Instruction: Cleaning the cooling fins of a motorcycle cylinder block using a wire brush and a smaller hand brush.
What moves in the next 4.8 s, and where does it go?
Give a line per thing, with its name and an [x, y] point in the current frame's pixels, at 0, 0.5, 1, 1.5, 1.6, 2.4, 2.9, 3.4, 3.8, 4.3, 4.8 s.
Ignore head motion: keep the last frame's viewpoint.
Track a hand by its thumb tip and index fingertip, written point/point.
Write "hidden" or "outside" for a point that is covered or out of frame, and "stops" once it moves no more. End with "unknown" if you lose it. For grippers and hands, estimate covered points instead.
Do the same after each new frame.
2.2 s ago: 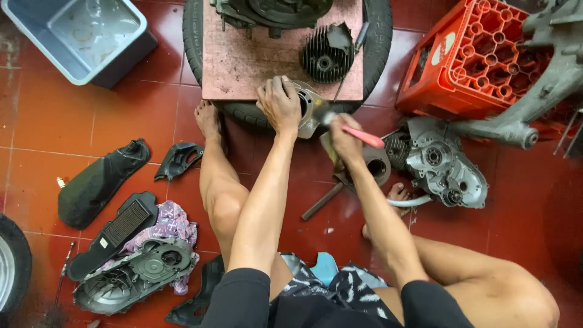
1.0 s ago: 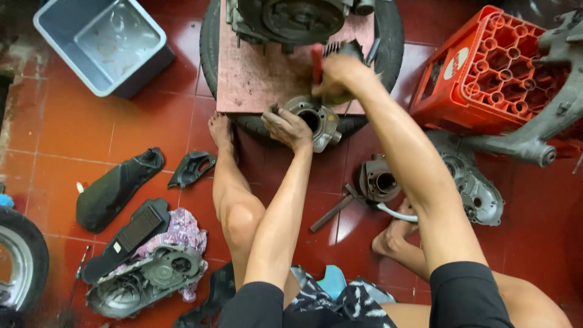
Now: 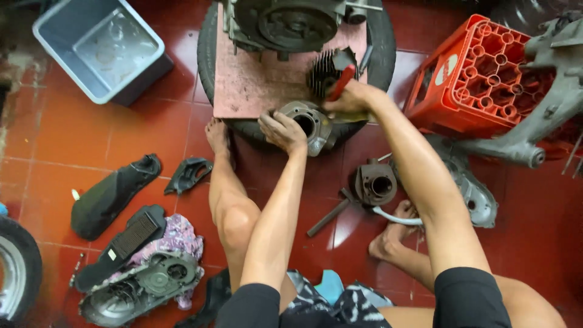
finned cylinder block: [305, 128] [300, 128] [306, 132] [310, 133] [309, 133] [315, 133] [312, 134] [309, 128] [308, 131] [298, 133] [293, 133]
small red-handled brush: [339, 87] [354, 144] [353, 163] [349, 167] [358, 160] [328, 173] [312, 180] [345, 198] [343, 204] [339, 203] [336, 196]
wooden wire brush: [351, 116] [341, 170] [336, 183] [333, 187] [335, 178] [315, 194] [300, 204] [333, 220] [332, 225] [329, 225] [327, 217]
left hand: [274, 113]/[267, 110] [270, 108]/[268, 107] [287, 101]/[287, 105] [291, 101]/[291, 112] [290, 100]/[291, 112] [308, 99]/[303, 110] [320, 117]/[315, 96] [307, 133]/[307, 111] [300, 105]/[290, 104] [282, 104]/[280, 112] [269, 111]/[269, 114]
right hand: [325, 111]/[330, 104] [333, 143]/[335, 145] [333, 152]/[335, 159] [323, 163]/[330, 171] [337, 148]/[338, 157] [307, 169]/[306, 173] [293, 175]/[291, 174] [327, 193]/[332, 193] [324, 200]/[324, 203] [320, 200]/[319, 205] [319, 194]/[325, 193]

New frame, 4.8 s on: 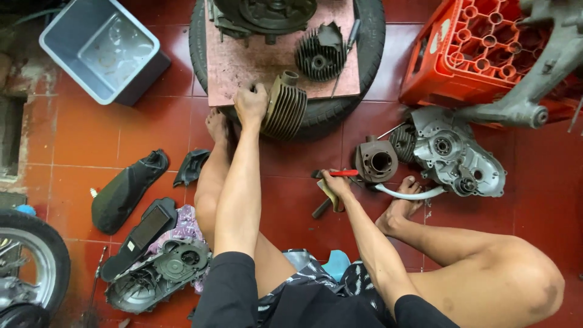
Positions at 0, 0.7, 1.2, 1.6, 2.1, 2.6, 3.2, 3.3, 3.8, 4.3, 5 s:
small red-handled brush: [337, 173] [339, 178] [337, 188] [326, 172] [323, 119] [334, 103] [341, 106] [335, 113] [345, 103] [330, 149] [338, 123]
wooden wire brush: [329, 194] [329, 197] [330, 209] [322, 194] [320, 151] [326, 135] [332, 136] [330, 142] [382, 97] [356, 117] [329, 153]
left hand: [257, 86]/[259, 91] [251, 89]/[256, 93] [250, 88]/[253, 90] [243, 95]/[248, 99] [250, 91]/[254, 94] [257, 90]/[260, 98] [256, 88]/[260, 94] [258, 89]/[260, 94] [257, 89]/[259, 93] [260, 85]/[262, 89] [262, 85]/[265, 89]
right hand: [318, 171]/[326, 171] [321, 174]/[324, 179] [323, 187]/[328, 188] [308, 173]/[320, 180] [301, 129]/[311, 135] [309, 112]/[316, 120] [314, 114]/[320, 123] [308, 120]/[315, 122] [330, 103]/[334, 94] [316, 135]/[319, 129] [312, 133]/[312, 134]

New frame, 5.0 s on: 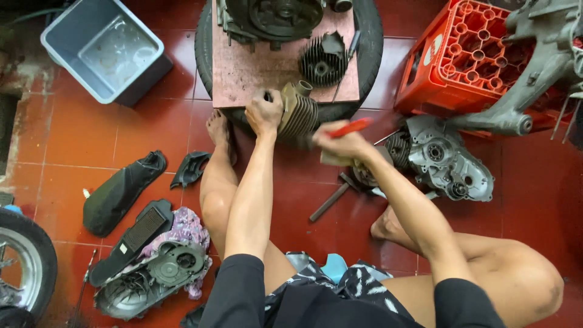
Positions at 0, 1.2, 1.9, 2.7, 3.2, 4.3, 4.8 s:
small red-handled brush: [343, 130] [345, 123] [342, 124] [342, 101] [345, 96] [342, 100] [338, 91]
wooden wire brush: [334, 159] [332, 145] [321, 151] [325, 134] [327, 130] [329, 131] [329, 126]
right hand: [318, 139]/[318, 140] [336, 115]/[340, 126] [322, 122]/[324, 120] [314, 102]/[321, 115] [317, 95]/[320, 108] [314, 99]/[322, 104] [313, 93]/[319, 102]

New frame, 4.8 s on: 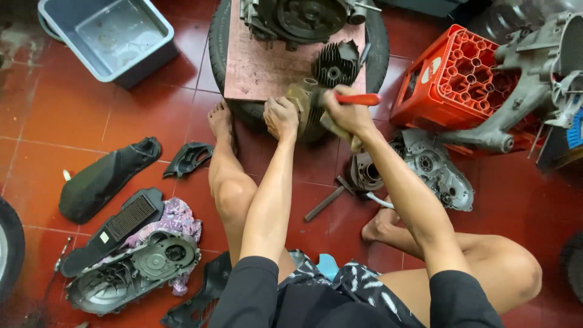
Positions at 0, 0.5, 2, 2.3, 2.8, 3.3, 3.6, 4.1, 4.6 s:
finned cylinder block: [305, 109] [308, 105] [306, 108] [307, 107] [308, 110] [309, 110] [308, 107] [300, 125] [302, 129]
small red-handled brush: [352, 99] [343, 114] [345, 107] [347, 112] [354, 104] [340, 135] [334, 133] [372, 111] [406, 106]
wooden wire brush: [338, 130] [336, 144] [337, 140] [338, 140] [338, 134] [331, 158] [331, 154] [365, 137] [397, 132]
left hand: [276, 97]/[279, 100] [277, 95]/[281, 99] [281, 97]/[284, 101] [280, 95]/[284, 99] [278, 97]/[283, 100] [281, 98]/[283, 101] [288, 94]/[287, 97] [267, 115]/[270, 118] [272, 115]/[276, 121]
right hand: [328, 98]/[331, 108] [322, 121]/[328, 127] [322, 123]/[329, 127] [323, 115]/[328, 120] [330, 100]/[333, 112] [319, 130]/[329, 139] [319, 133]/[329, 136] [349, 109]/[356, 110] [383, 102]/[390, 112]

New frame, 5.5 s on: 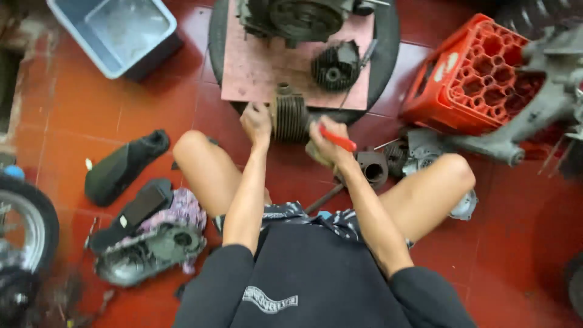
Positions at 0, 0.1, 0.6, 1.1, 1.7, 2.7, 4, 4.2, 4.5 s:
finned cylinder block: [289, 116] [287, 121] [297, 111] [296, 109] [287, 117] [310, 110] [305, 120] stops
small red-handled brush: [333, 138] [330, 148] [340, 131] [337, 134] [312, 166] [332, 158] [337, 139] [330, 160] [332, 150]
wooden wire brush: [319, 155] [321, 169] [322, 154] [318, 149] [342, 169] [320, 167] [321, 154] [319, 174] [316, 163]
left hand: [256, 103]/[261, 108] [255, 108]/[261, 113] [268, 95]/[271, 99] [269, 96]/[269, 96] [266, 112]/[269, 109] [288, 99]/[287, 103] [284, 112]/[288, 112] [281, 113]/[287, 112] [270, 115]/[281, 110]
right hand: [312, 125]/[321, 133] [308, 142]/[318, 150] [319, 123]/[323, 132] [318, 118]/[323, 129] [305, 153]/[310, 153] [317, 141]/[326, 147] [318, 124]/[328, 132] [313, 146]/[324, 153] [315, 136]/[324, 143]

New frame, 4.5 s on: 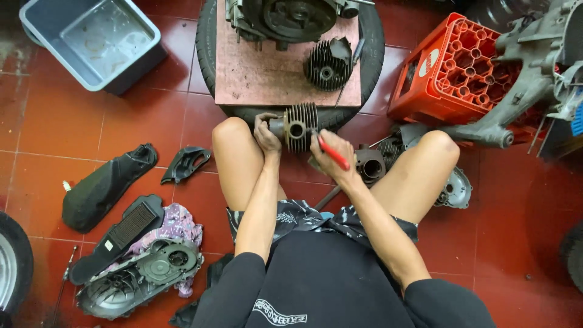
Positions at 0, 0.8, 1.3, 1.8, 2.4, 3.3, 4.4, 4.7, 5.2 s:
finned cylinder block: [299, 128] [297, 120] [298, 115] [295, 117] [289, 119] [275, 119] [284, 119] [278, 117] [282, 114]
small red-handled brush: [331, 150] [333, 108] [326, 144] [329, 117] [335, 114] [335, 117] [345, 120] [333, 124] [318, 133]
wooden wire brush: [316, 165] [319, 139] [315, 160] [318, 150] [323, 146] [323, 145] [330, 147] [332, 153] [317, 162]
left hand: [265, 122]/[275, 117] [280, 107]/[278, 109] [274, 105]/[275, 112] [273, 108]/[273, 113] [270, 111]/[272, 113] [261, 112]/[263, 113] [263, 109]/[265, 111] [257, 108]/[259, 108] [268, 107]/[269, 108]
right hand: [313, 138]/[322, 145] [313, 109]/[320, 111] [307, 133]/[319, 139] [306, 120]/[315, 131] [307, 118]/[315, 126] [308, 109]/[316, 117] [321, 118]/[324, 124] [318, 131]/[324, 136] [308, 140]/[308, 140]

